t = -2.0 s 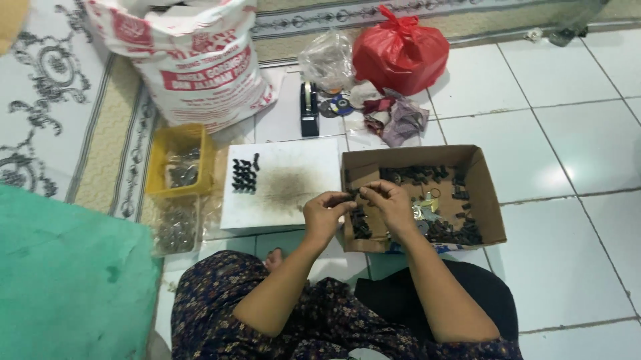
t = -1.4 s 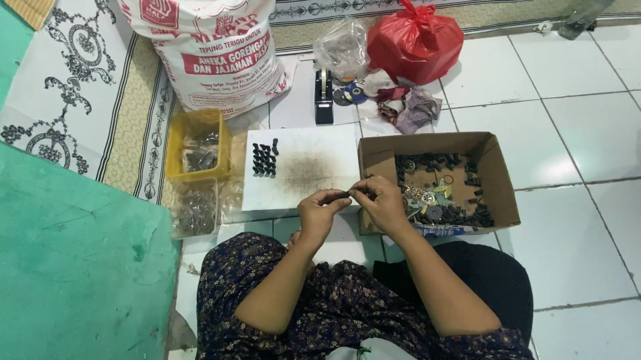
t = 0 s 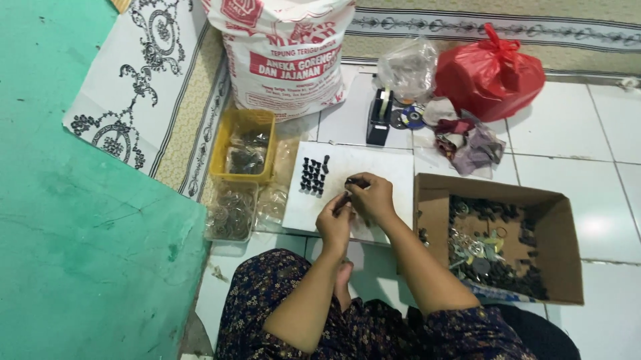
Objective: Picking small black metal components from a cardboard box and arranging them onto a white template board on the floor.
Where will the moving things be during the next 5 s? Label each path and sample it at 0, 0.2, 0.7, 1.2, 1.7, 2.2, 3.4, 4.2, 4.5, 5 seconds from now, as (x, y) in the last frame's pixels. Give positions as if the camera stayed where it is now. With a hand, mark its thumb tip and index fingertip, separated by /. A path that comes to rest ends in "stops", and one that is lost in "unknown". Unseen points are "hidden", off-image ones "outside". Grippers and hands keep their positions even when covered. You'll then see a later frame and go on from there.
small black metal component: (348, 186) (336, 170) (329, 161) (326, 156) stops
small black metal component: hidden hidden hidden hidden hidden hidden (471, 205) (472, 205) (464, 201) (459, 210)
left hand: (350, 206)/(345, 195) (348, 201)/(343, 191) (345, 199)/(341, 189) (362, 207)/(362, 197) (442, 229)/(449, 222) (440, 221)/(440, 225) (474, 210)/(468, 202) (472, 206)/(471, 199) (461, 208)/(461, 199) (469, 212)/(451, 196)
right hand: (348, 188)/(350, 181) (339, 175)/(339, 167) (335, 166)/(334, 160) (368, 195)/(368, 184) (476, 223)/(480, 215) (465, 224)/(464, 222) (472, 208)/(473, 205) (474, 206)/(472, 207) (476, 210)/(478, 207) (460, 231)/(457, 231)

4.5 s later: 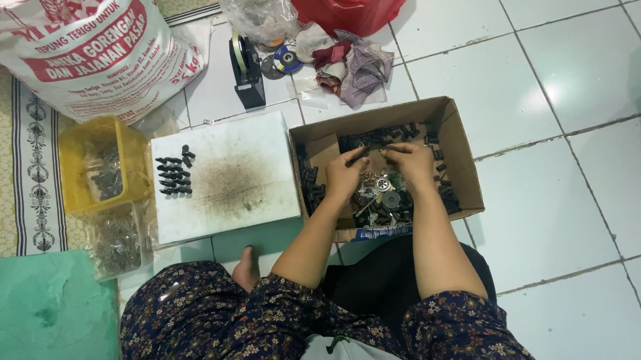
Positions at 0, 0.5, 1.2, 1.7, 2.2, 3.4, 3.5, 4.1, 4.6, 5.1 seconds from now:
small black metal component: (365, 151) (359, 164) (355, 174) (358, 171) (359, 168) (321, 191) (302, 197) (276, 203) stops
left hand: (363, 161)/(362, 150) (366, 164)/(350, 151) (358, 174)/(346, 152) (362, 173)/(338, 150) (363, 172)/(350, 155) (327, 197)/(319, 183) (307, 204)/(300, 190) (278, 217)/(270, 203) (274, 213)/(267, 200) (274, 210)/(268, 199)
right hand: (384, 154)/(388, 150) (381, 179)/(381, 179) (361, 175)/(366, 176) (376, 152)/(377, 153) (385, 169)/(384, 172) (373, 177)/(375, 176) (355, 178)/(361, 172) (291, 197)/(293, 189) (287, 198)/(292, 189) (283, 199)/(288, 193)

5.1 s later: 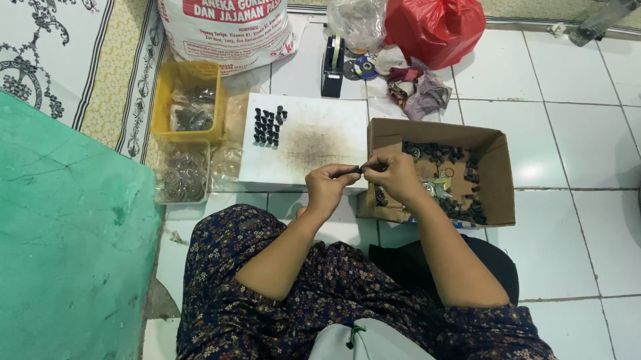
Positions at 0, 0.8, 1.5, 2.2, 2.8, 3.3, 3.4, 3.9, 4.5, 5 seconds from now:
small black metal component: (360, 170) (345, 167) (295, 132) (283, 122) (284, 127) stops
small black metal component: hidden hidden hidden hidden hidden hidden hidden (444, 186) (411, 169) (408, 174)
left hand: (356, 178)/(354, 168) (345, 174)/(342, 165) (302, 155)/(293, 147) (298, 148)/(291, 141) (375, 173)/(375, 166) (434, 205)/(439, 201) (432, 208)/(437, 202) (448, 192)/(444, 182) (413, 173)/(411, 164) (410, 179)/(409, 170)
right hand: (365, 172)/(368, 169) (350, 169)/(350, 166) (298, 137)/(298, 130) (294, 129)/(292, 119) (415, 162)/(417, 153) (456, 209)/(459, 206) (456, 209)/(461, 208) (448, 189)/(448, 186) (424, 204)/(424, 198) (414, 207)/(412, 201)

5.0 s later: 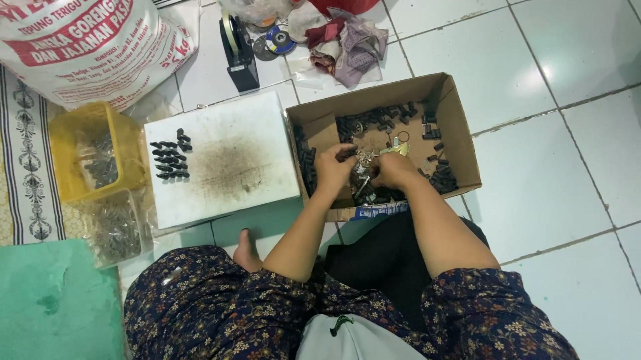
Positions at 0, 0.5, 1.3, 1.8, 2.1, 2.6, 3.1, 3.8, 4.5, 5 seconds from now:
small black metal component: (354, 153) (355, 157) (283, 192) (272, 189) (270, 186) (274, 189) (262, 186) (203, 172) (196, 162) (196, 162)
left hand: (356, 158)/(354, 148) (360, 163)/(351, 150) (291, 199)/(284, 187) (285, 191)/(279, 182) (283, 187)/(279, 179) (284, 191)/(279, 183) (272, 189)/(267, 180) (210, 197)/(204, 188) (225, 185)/(221, 176) (364, 181)/(368, 171)
right hand: (376, 183)/(375, 176) (378, 155)/(383, 143) (296, 186)/(300, 172) (280, 183)/(282, 171) (280, 182)/(278, 171) (288, 186)/(287, 172) (272, 181)/(275, 169) (218, 175)/(216, 166) (237, 161)/(233, 154) (395, 157)/(401, 151)

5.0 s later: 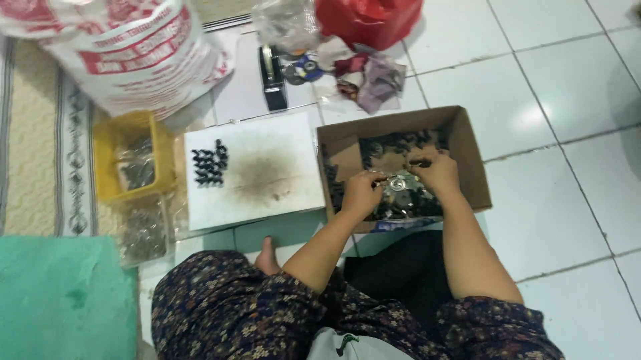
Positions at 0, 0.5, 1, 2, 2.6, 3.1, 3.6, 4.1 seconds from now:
small black metal component: hidden hidden (415, 155) (402, 159) (399, 159) (379, 159) (321, 176) (299, 199)
left hand: (380, 187)/(383, 177) (406, 186)/(411, 180) (409, 159)/(405, 153) (401, 159)/(396, 164) (397, 161)/(390, 159) (380, 168)/(371, 155) (326, 182)/(318, 173) (305, 201)/(299, 191)
right hand: (410, 166)/(415, 160) (436, 178)/(441, 179) (420, 161)/(422, 157) (406, 164)/(408, 154) (407, 151)/(409, 147) (391, 156)/(396, 149) (331, 177)/(329, 168) (314, 197)/(308, 189)

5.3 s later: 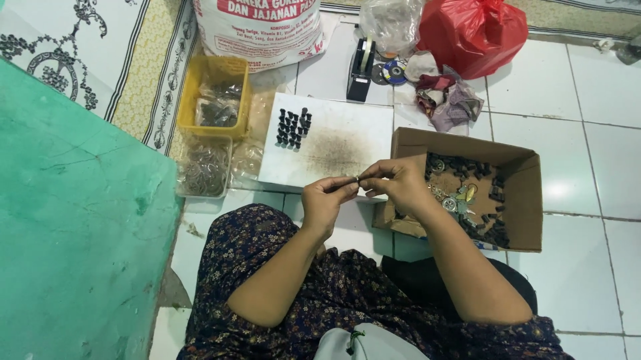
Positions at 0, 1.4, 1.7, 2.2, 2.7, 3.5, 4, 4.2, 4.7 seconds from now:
small black metal component: (358, 181) (304, 143) stops
small black metal component: hidden hidden hidden hidden hidden hidden (459, 203) (459, 198) (443, 188)
left hand: (357, 186)/(352, 179) (303, 154)/(302, 143) (304, 152)/(302, 142) (307, 153)/(306, 142) (374, 184)/(379, 177) (444, 216)/(449, 215) (457, 208)/(463, 199) (459, 198)/(461, 192) (443, 190)/(435, 184)
right hand: (363, 185)/(363, 177) (308, 150)/(309, 144) (305, 143)/(306, 136) (310, 147)/(310, 140) (410, 170)/(411, 160) (481, 225)/(481, 226) (469, 212)/(470, 210) (457, 206)/(457, 200) (442, 200)/(444, 195)

